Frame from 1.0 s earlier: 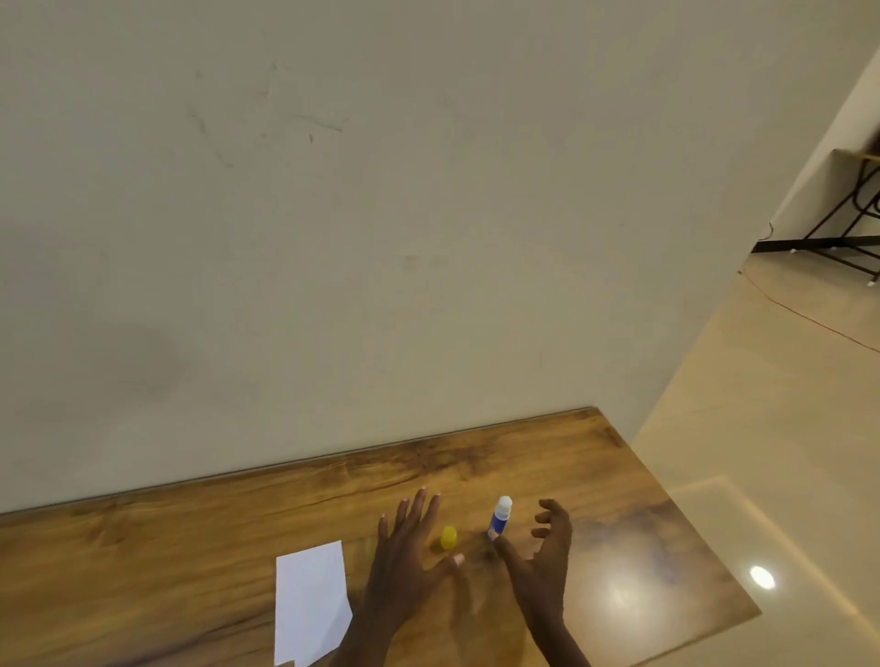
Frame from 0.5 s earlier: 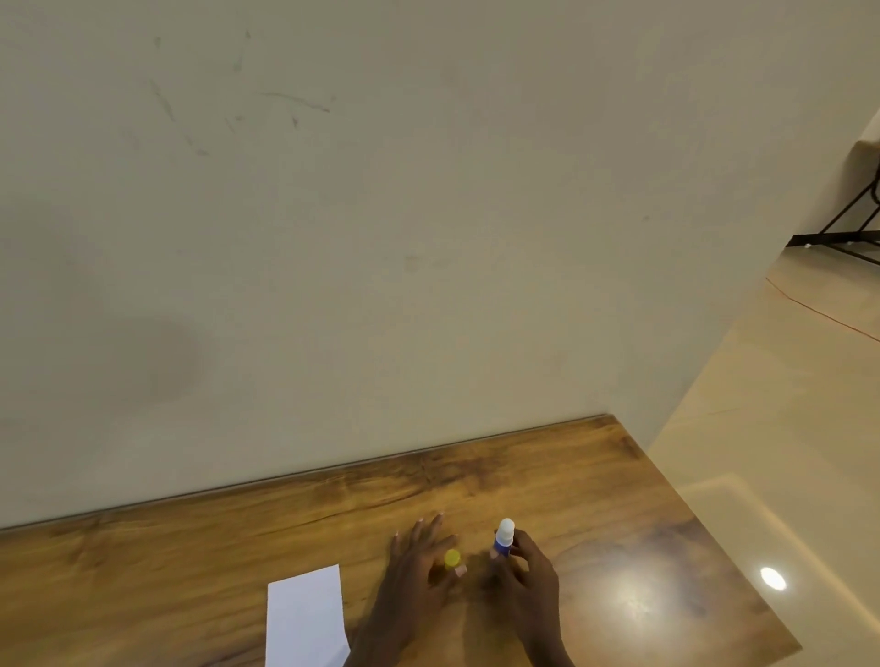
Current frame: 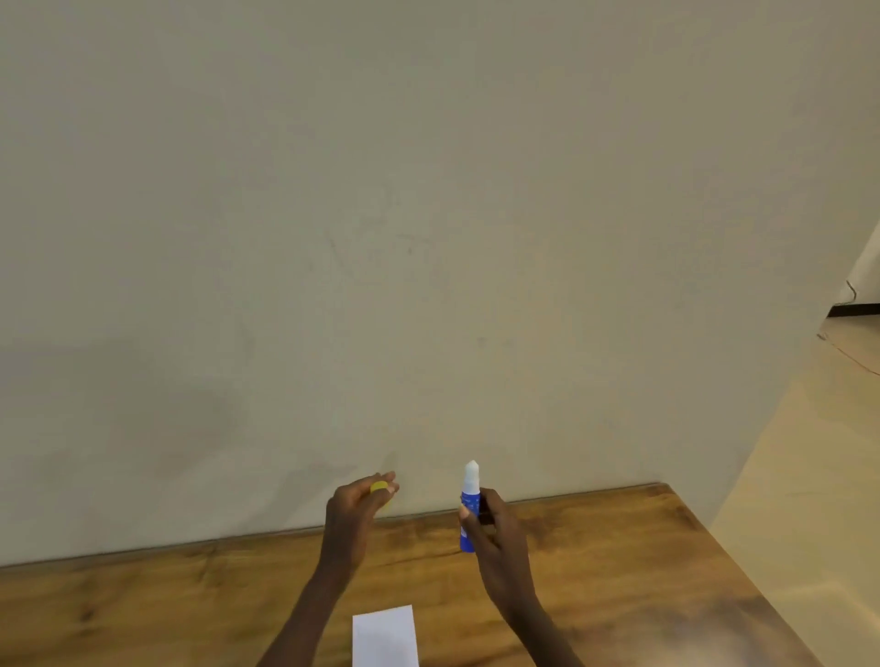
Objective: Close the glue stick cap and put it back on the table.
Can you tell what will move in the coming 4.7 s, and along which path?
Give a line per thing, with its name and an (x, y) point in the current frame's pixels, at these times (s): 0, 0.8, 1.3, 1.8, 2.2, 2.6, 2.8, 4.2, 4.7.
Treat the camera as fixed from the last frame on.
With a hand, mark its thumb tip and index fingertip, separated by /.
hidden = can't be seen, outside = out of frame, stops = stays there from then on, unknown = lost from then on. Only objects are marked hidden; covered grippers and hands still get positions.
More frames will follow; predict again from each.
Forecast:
blue glue stick: (470, 507) (347, 355) (342, 321) (337, 305) (342, 302) (345, 303) (342, 298) (363, 297) (362, 305)
yellow glue stick cap: (380, 487) (274, 329) (296, 305) (288, 295) (290, 283) (295, 287) (287, 283) (305, 273) (308, 291)
left hand: (388, 487)/(397, 476) (302, 327)/(305, 312) (336, 301)/(344, 295) (324, 283)/(338, 296) (326, 274)/(340, 291) (329, 273)/(347, 287) (326, 268)/(343, 291) (346, 265)/(365, 280) (343, 273)/(351, 291)
right hand: (458, 507)/(459, 507) (320, 366)/(333, 344) (321, 330)/(326, 342) (365, 331)/(314, 353) (390, 323)/(319, 368) (359, 346)/(349, 335) (399, 320)/(332, 359) (418, 318)/(349, 352) (370, 348)/(380, 347)

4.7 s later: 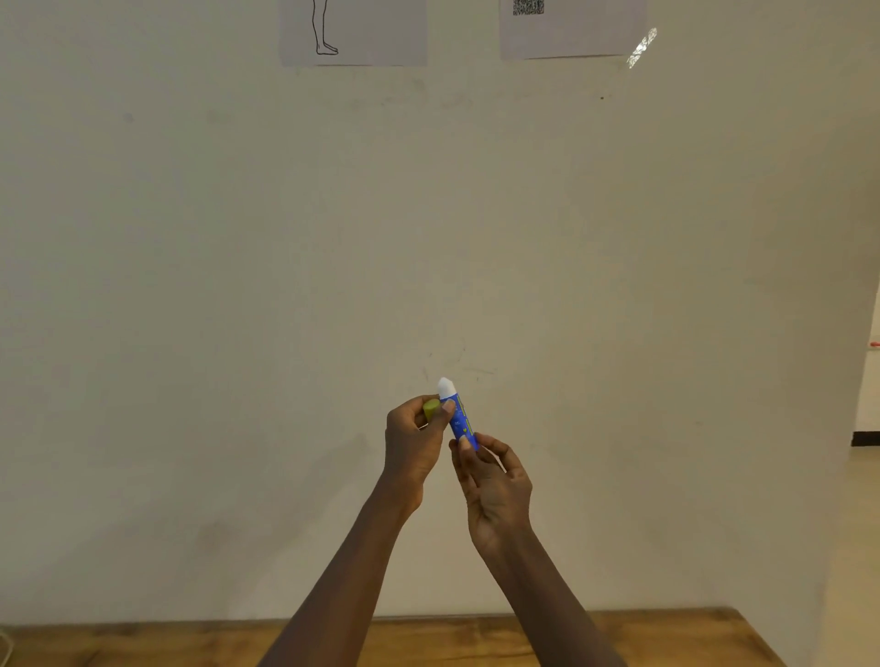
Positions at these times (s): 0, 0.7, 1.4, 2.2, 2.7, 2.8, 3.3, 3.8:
yellow glue stick cap: (432, 408) (434, 405) (433, 408) (428, 401) (431, 408) (433, 412) (425, 388) (440, 398)
left hand: (448, 399)/(451, 409) (451, 399)/(457, 401) (451, 403)/(461, 405) (445, 396)/(454, 399) (447, 400)/(447, 408) (449, 402)/(448, 410) (418, 369)/(437, 371) (443, 382)/(458, 391)
right hand: (461, 441)/(467, 440) (490, 425)/(458, 437) (481, 429)/(444, 448) (481, 425)/(445, 443) (454, 454)/(468, 444) (457, 455)/(471, 446) (461, 461)/(477, 449) (454, 466)/(466, 455)

